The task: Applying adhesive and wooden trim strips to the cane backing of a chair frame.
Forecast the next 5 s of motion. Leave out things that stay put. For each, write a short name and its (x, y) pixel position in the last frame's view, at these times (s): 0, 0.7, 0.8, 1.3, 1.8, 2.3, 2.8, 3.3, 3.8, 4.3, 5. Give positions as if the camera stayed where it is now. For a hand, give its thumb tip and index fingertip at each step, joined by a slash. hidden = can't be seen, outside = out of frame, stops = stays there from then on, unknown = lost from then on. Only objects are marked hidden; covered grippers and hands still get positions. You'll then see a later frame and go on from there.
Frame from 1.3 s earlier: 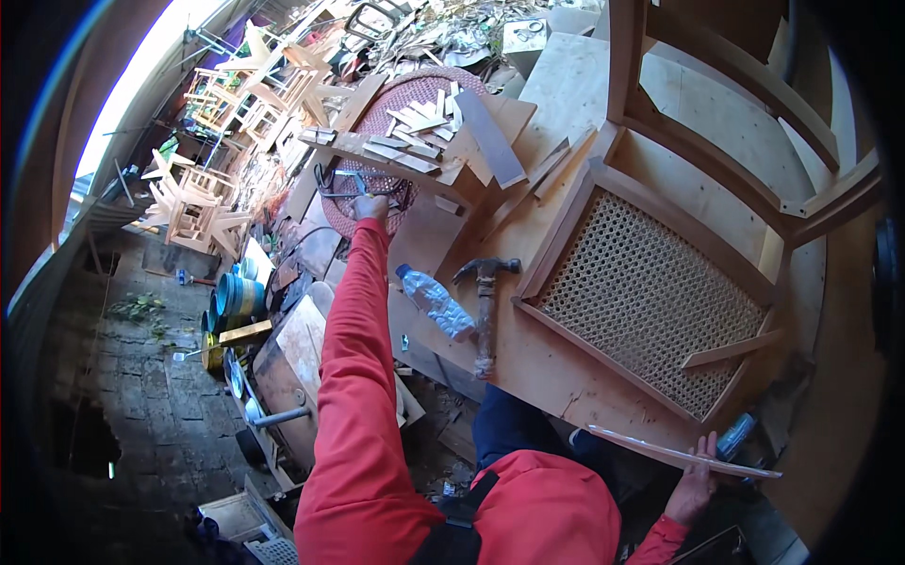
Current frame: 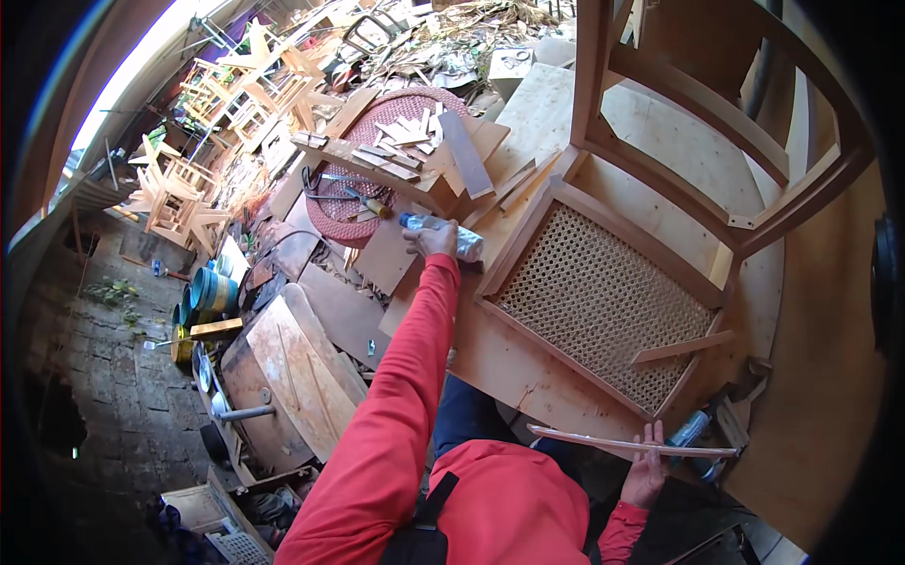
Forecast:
claw hammer: (471, 266) (490, 315) (503, 324) (579, 344) (668, 431) (653, 423) (636, 407) (618, 393) (554, 355) (502, 366) (487, 360)
long wooden trim strip: (633, 446) (629, 449) (631, 446) (635, 451) (636, 441) (636, 438) (639, 438) (635, 433) (641, 443) (643, 443) (602, 397)
left hand: (454, 224)/(405, 231) (448, 304)/(434, 297) (441, 304)/(428, 293) (468, 333)/(471, 320) (580, 388)/(595, 366) (587, 380)/(599, 369) (591, 379)/(594, 371) (588, 379)/(592, 370) (534, 371)/(547, 357) (495, 366)/(501, 349) (580, 401)/(603, 388)
right hand: (655, 454)/(661, 429) (649, 456)/(653, 435) (645, 450)/(649, 432) (642, 456)/(653, 436) (632, 445)/(651, 421) (623, 438)/(642, 416) (624, 438)/(628, 429) (621, 436)/(641, 415) (628, 445)/(646, 425) (666, 457)/(659, 453) (629, 415)/(613, 422)

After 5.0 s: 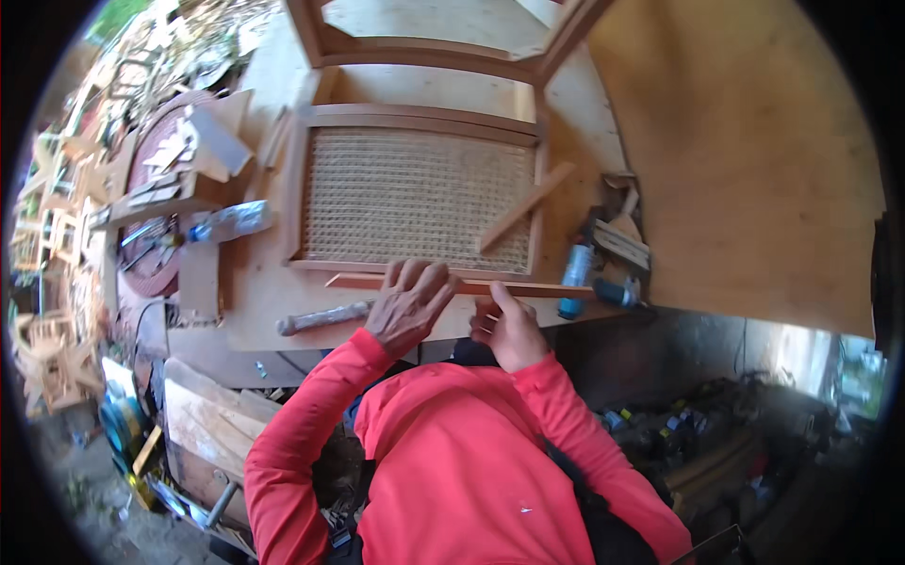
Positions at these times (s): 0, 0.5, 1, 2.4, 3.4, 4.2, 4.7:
long wooden trim strip: (461, 287) (412, 263) stops
short wooden trim strip: (526, 206) (526, 206) (526, 206) (526, 206) (526, 206) (526, 206) (547, 217)
left hand: (441, 302)/(455, 277) (415, 265)/(421, 251) (406, 262)/(410, 252) (312, 199)/(302, 163) (299, 202)/(296, 158) (311, 197)/(296, 158) (225, 231)/(206, 224)
right hand: (501, 289)/(489, 304) (493, 271)/(489, 250) (477, 266)/(471, 250) (458, 263)/(453, 253) (449, 275)/(448, 259) (509, 233)/(520, 232) (549, 194)/(568, 199)

